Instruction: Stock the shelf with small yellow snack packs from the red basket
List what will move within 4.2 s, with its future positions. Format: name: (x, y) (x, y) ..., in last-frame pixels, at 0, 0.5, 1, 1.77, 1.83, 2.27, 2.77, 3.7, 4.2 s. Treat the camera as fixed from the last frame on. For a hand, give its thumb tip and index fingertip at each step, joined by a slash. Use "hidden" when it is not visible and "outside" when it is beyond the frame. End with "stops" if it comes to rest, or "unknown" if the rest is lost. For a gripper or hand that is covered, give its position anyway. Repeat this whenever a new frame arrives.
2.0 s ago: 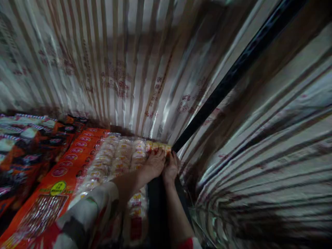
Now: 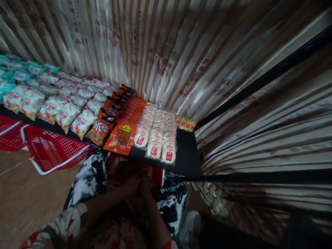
small yellow snack pack: hidden hidden hidden hidden hidden (136, 178) (137, 175) (159, 167) (178, 159)
left hand: (139, 189)/(143, 178) (133, 173)/(138, 168) unknown
right hand: (140, 178)/(136, 173) (134, 171)/(130, 169) unknown

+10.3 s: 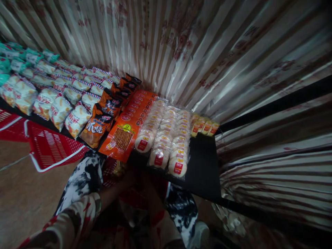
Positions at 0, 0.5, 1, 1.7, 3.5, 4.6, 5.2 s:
small yellow snack pack: hidden hidden hidden (135, 195) (176, 202) (212, 175) (215, 152)

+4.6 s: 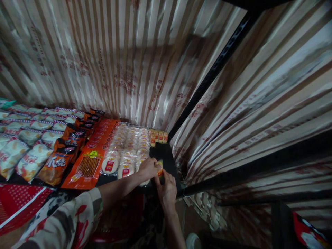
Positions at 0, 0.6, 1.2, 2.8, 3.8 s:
small yellow snack pack: (159, 168) (163, 153) (161, 141) (159, 140) (159, 141)
left hand: (159, 165)/(158, 167) (162, 158)/(160, 151) (156, 151)/(156, 150) (156, 152)/(157, 148) unknown
right hand: (157, 174)/(163, 169) (161, 157)/(165, 154) (160, 145)/(165, 143) (159, 145)/(160, 141) (166, 167)/(166, 163)

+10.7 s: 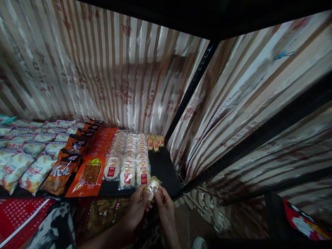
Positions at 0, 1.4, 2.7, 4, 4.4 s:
small yellow snack pack: (152, 187) (158, 177) (162, 178) stops
left hand: (151, 188)/(152, 188) (154, 177)/(151, 174) (154, 181)/(157, 176) (155, 179)/(160, 176) (155, 175)/(161, 173)
right hand: (155, 190)/(153, 187) (161, 180)/(167, 173) (169, 182)/(170, 174) (165, 181)/(168, 178) (163, 181)/(165, 176)

